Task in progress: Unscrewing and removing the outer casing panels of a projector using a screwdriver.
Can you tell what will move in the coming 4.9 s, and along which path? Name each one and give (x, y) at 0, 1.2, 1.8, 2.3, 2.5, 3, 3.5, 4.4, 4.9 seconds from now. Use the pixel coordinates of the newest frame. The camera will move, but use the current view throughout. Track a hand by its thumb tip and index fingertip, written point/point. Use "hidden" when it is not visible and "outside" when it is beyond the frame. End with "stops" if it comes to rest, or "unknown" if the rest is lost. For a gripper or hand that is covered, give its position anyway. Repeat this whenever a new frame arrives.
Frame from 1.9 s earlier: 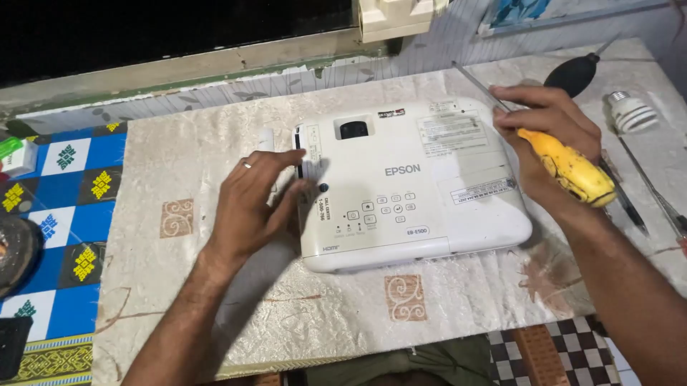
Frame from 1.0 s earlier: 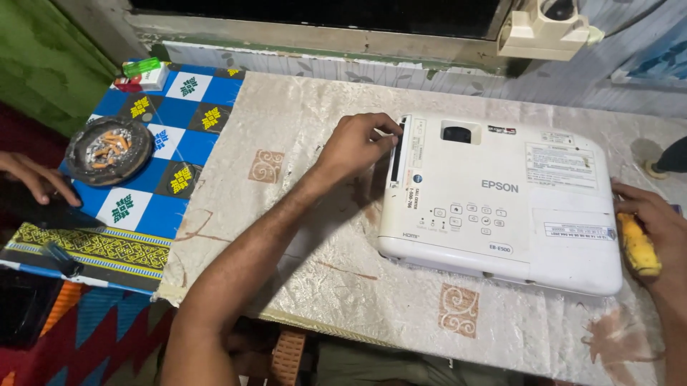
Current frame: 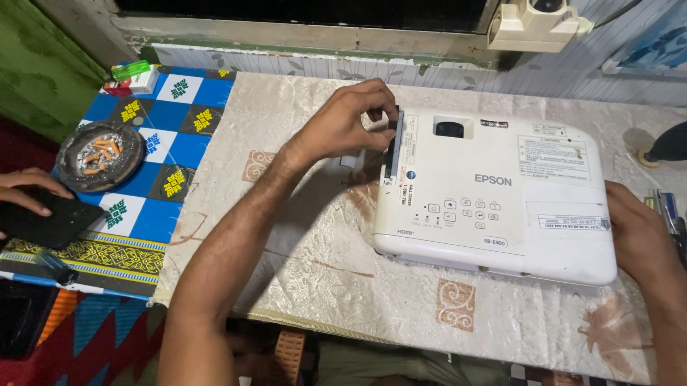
white Epson projector: (492, 193) (492, 193) (492, 193) (491, 194) (492, 195) (492, 191) (461, 167) (481, 163) (481, 161)
black air filter: (393, 145) (322, 79) (300, 116) stops
left hand: (390, 136)/(395, 123) (305, 64)/(302, 91) (290, 85)/(270, 97) (403, 142)/(373, 176) (419, 147)/(374, 170) (428, 153)/(382, 148) (424, 94)/(401, 94) (445, 82)/(423, 85) (444, 82)/(423, 83)
right hand: (589, 221)/(583, 191) (584, 220)/(581, 186) (592, 212)/(589, 188) (622, 196)/(609, 187) (615, 193)/(602, 188) (614, 185)/(598, 180) (585, 210)/(588, 175) (585, 212)/(606, 176) (575, 216)/(607, 179)

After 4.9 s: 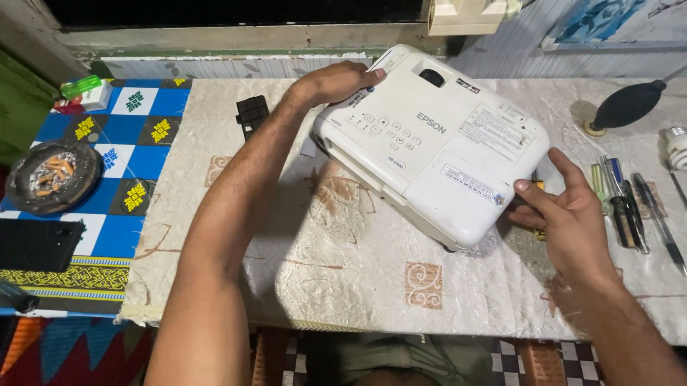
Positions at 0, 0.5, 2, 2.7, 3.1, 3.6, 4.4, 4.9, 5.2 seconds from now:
yellow-handled screwdriver: (538, 204) (538, 204) (538, 204) (626, 222) (627, 305) (601, 298) (592, 295) (591, 286) (593, 295)
narrow white filter cover: hidden (308, 150) (239, 110) stops
left hand: (385, 70)/(371, 74) (305, 140)/(310, 144) (218, 121)/(221, 104) (495, 284)/(487, 299) (510, 262)/(513, 241) (502, 245)/(519, 246) (448, 257)/(482, 197) (449, 248)/(488, 198) (452, 250)/(487, 199)
right hand: (520, 186)/(548, 149) (522, 190)/(542, 155) (556, 201)/(573, 191) (622, 256)/(627, 245) (667, 353)/(668, 335) (634, 337)/(635, 325) (628, 322)/(610, 310) (625, 323)/(623, 310) (615, 337)/(620, 325)

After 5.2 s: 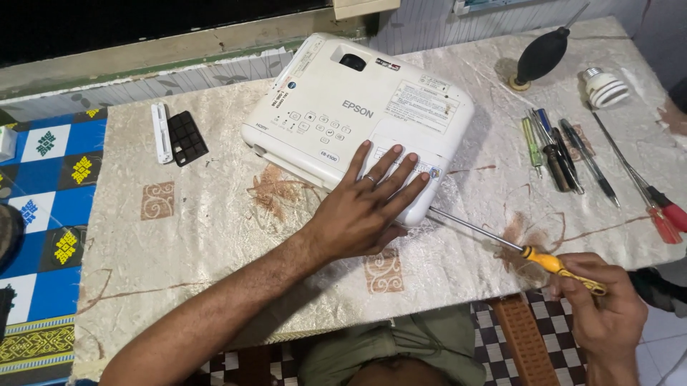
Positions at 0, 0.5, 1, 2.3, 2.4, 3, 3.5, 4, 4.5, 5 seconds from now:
white Epson projector: (357, 128) (357, 128) (361, 134) (301, 128) stops
yellow-handled screwdriver: (526, 252) (592, 160) (460, 102) (448, 94) (476, 119) (498, 152) (493, 150) (491, 144) (490, 152) (489, 154)
left hand: (407, 231)/(425, 176) (295, 104)/(272, 68) (290, 94)/(269, 85) (267, 127)/(254, 101) (348, 155)/(343, 118) (415, 181)/(409, 155) (414, 181)/(409, 156) (399, 193)/(406, 157) (400, 190)/(404, 157) (402, 189)/(404, 159)
right hand: (568, 280)/(571, 268) (607, 190)/(592, 178) (493, 129)/(490, 121) (489, 95)/(484, 88) (521, 121)/(516, 116) (545, 142)/(540, 144) (536, 135)/(539, 144) (533, 138)/(538, 129) (533, 150)/(530, 135) (528, 157)/(522, 147)

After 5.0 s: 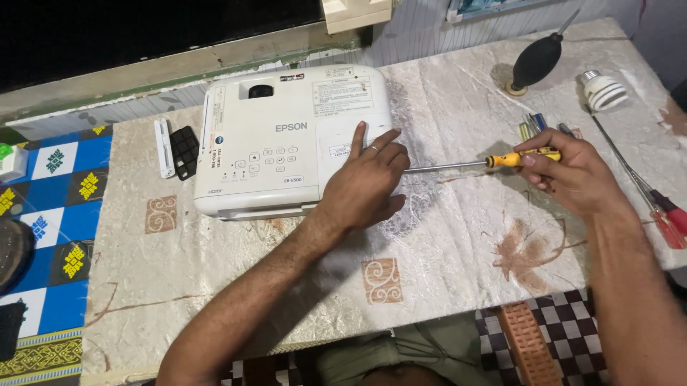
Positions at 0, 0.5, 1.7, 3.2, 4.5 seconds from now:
yellow-handled screwdriver: (486, 162) (486, 171) (489, 169) (480, 178) (481, 183)
left hand: (400, 199)/(400, 169) (404, 199)/(400, 170) (269, 131)/(207, 107) (247, 141)/(215, 111) (237, 151)/(203, 114)
right hand: (525, 164)/(519, 154) (510, 183)/(499, 163) (501, 177)/(484, 167) (494, 181)/(478, 171) (494, 187)/(471, 180)

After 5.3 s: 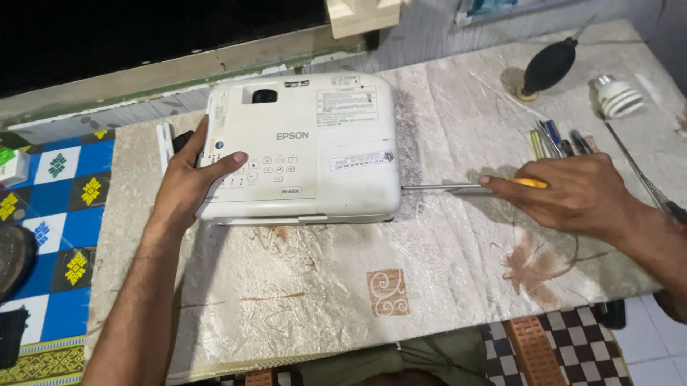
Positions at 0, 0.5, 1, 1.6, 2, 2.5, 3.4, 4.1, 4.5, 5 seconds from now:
yellow-handled screwdriver: (492, 187) (496, 190) (493, 194) (498, 179) (494, 183) (497, 177) (500, 173) (501, 174) (499, 176) (533, 124)
left hand: (241, 158)/(208, 119) (241, 154)/(205, 116) (240, 154)/(205, 116) (241, 154)/(206, 115) (242, 153)/(206, 115) (238, 144)/(201, 117) (395, 220)/(362, 153) (408, 212)/(359, 146) (410, 208)/(361, 145) (419, 211)/(396, 148)
right hand: (510, 189)/(489, 187) (515, 190)/(490, 179) (499, 213)/(506, 178) (591, 140)/(544, 177) (568, 165)/(550, 166) (560, 166)/(557, 153) (552, 170)/(552, 155) (590, 139)/(534, 157) (542, 166)/(535, 169) (574, 127)/(579, 127)

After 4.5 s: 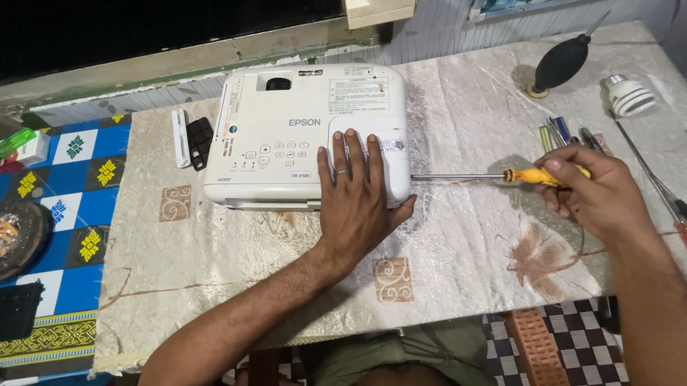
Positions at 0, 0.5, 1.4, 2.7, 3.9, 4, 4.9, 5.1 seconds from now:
yellow-handled screwdriver: (505, 176) (540, 125) (467, 145) (470, 141) stops
white lamp cover panel: (370, 162) (376, 158) (382, 156) (499, 84) (371, 164) (362, 161) (142, 149) (144, 148)
left hand: (416, 201)/(371, 137) (424, 205)/(404, 142) (412, 200)/(442, 160) (383, 231)/(378, 203) (330, 196)/(318, 140) (316, 187)/(304, 139) (121, 168)/(100, 162) (127, 165)/(108, 159)
right hand: (547, 165)/(540, 168) (580, 128)/(585, 128) (459, 190)/(463, 139) (498, 110)/(508, 99) (432, 187)/(418, 174) (422, 188)/(407, 177) unknown

